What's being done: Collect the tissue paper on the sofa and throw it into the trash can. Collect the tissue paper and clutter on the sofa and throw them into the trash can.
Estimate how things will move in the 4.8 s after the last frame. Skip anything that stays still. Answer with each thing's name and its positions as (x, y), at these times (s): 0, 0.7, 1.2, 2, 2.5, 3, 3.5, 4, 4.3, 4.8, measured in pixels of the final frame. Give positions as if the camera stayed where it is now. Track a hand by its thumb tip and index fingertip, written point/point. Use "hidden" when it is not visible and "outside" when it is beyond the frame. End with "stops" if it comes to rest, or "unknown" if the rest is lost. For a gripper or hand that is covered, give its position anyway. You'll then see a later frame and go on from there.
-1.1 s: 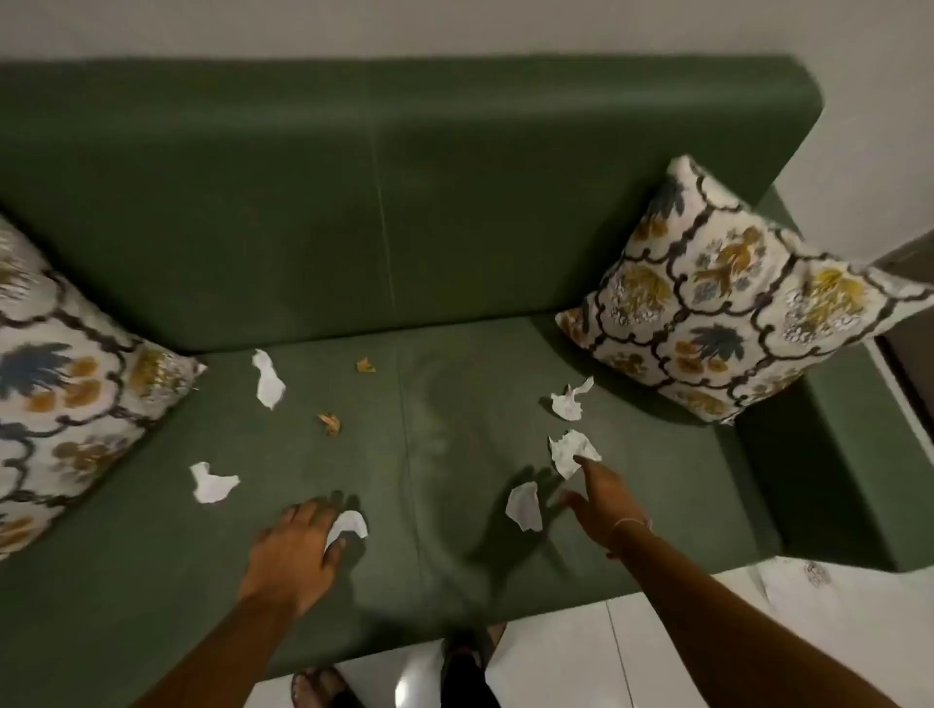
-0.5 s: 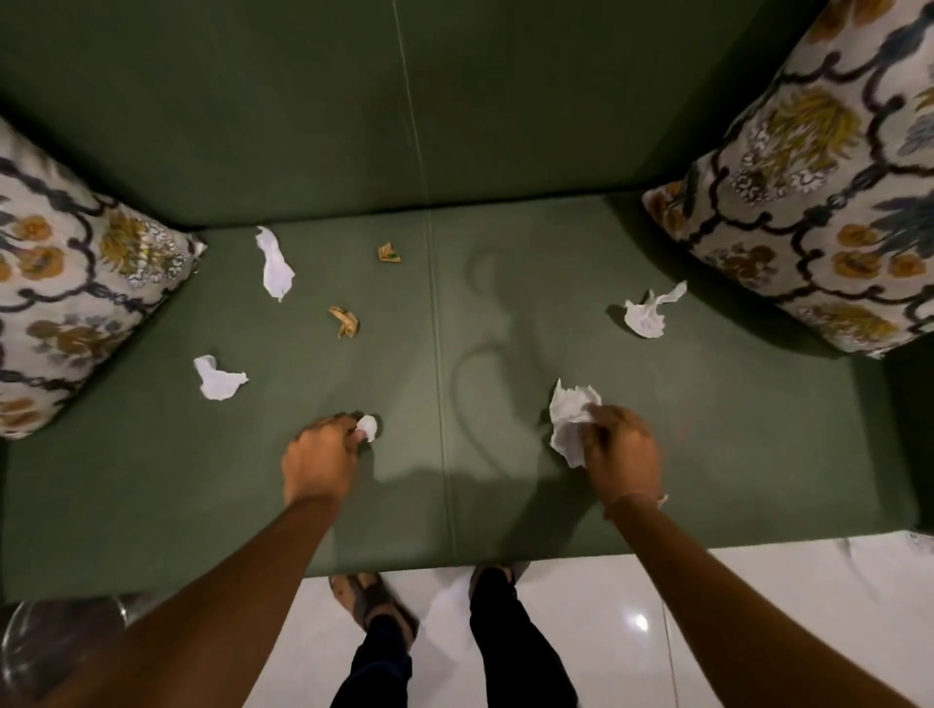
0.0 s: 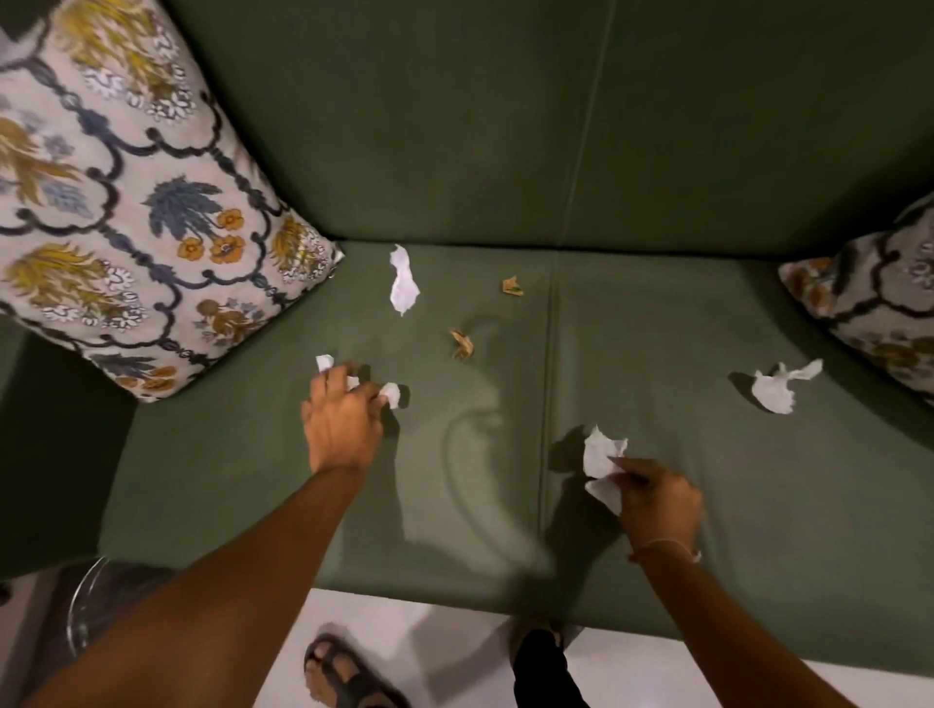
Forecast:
small curved white tissue: (390, 394) (234, 471) (102, 625) hidden hidden hidden hidden hidden hidden hidden
torn white tissue piece: (336, 371) (215, 505) (94, 654) hidden hidden hidden hidden hidden hidden hidden
large crumpled white tissue: (603, 453) (317, 462) (108, 618) hidden hidden hidden hidden hidden hidden hidden
flat white tissue piece: (606, 493) (296, 508) (89, 658) hidden hidden hidden hidden hidden hidden hidden
long white tissue strip: (403, 282) (403, 282) (403, 282) (403, 282) (403, 282) (403, 282) (405, 271) (398, 323) (349, 378) (141, 604)
twisted white tissue with tail: (778, 390) (778, 390) (778, 390) (778, 390) (778, 390) (766, 397) (518, 305) (494, 324) (432, 392) (176, 561)
elongated brown scrap: (463, 345) (463, 345) (463, 345) (463, 345) (463, 345) (458, 335) (421, 283) (409, 316) (359, 371) (218, 506)
left hand: (377, 402)/(375, 400) (221, 482)/(223, 475) (86, 633)/(90, 650) (81, 619)/(107, 592) (428, 397)/(433, 367) (459, 349)/(471, 333) (415, 283)/(412, 283) (399, 317)/(406, 313) (350, 374)/(355, 371) (94, 601)/(104, 596)
right hand: (624, 476)/(613, 463) (335, 483)/(324, 468) (115, 629)/(126, 612) (201, 588)/(191, 583) (637, 409)/(646, 370) (768, 419)/(776, 387) (528, 303)/(526, 289) (512, 322)/(495, 319) (446, 392)/(426, 377) (172, 559)/(184, 556)

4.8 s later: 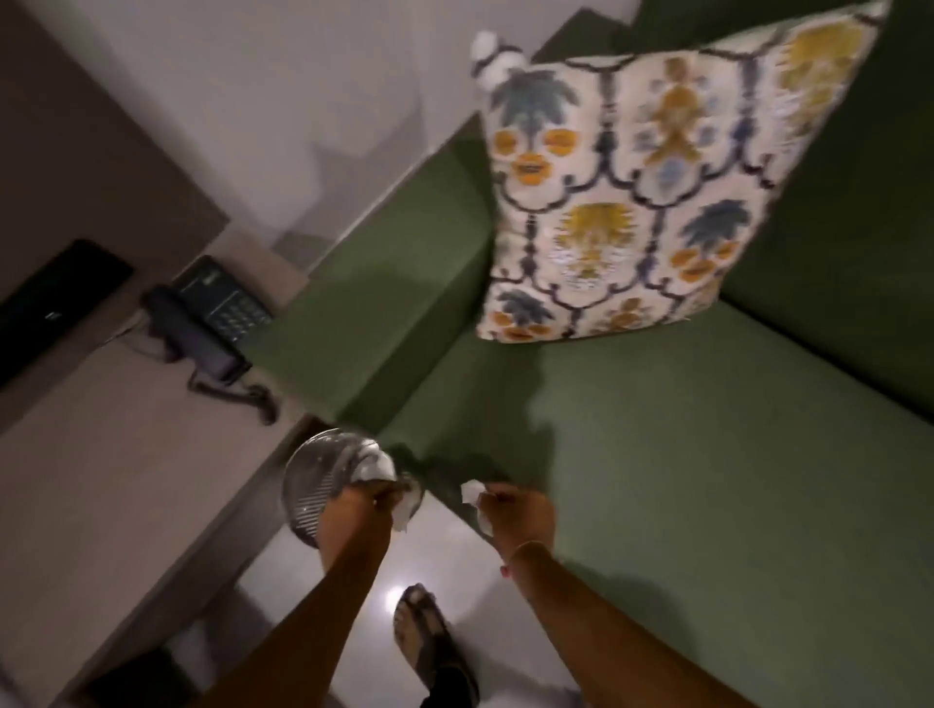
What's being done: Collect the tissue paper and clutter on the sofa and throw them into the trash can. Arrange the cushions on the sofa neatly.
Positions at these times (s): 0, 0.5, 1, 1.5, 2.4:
long white tissue strip: (401, 505) (323, 497) hidden hidden hidden
twisted white tissue with tail: (476, 498) (336, 495) hidden hidden hidden
elongated brown scrap: (498, 461) (323, 481) hidden hidden hidden
floral patterned cushion: (642, 190) (642, 190) (642, 190) (638, 195) (797, 264)
left hand: (398, 488)/(396, 485) (316, 499)/(312, 486) (357, 506)/(358, 482) (564, 301)/(517, 257) (718, 282)/(698, 244)
right hand: (473, 493)/(473, 494) (347, 485)/(357, 478) (425, 466)/(424, 447) (766, 280)/(790, 232) (883, 365)/outside

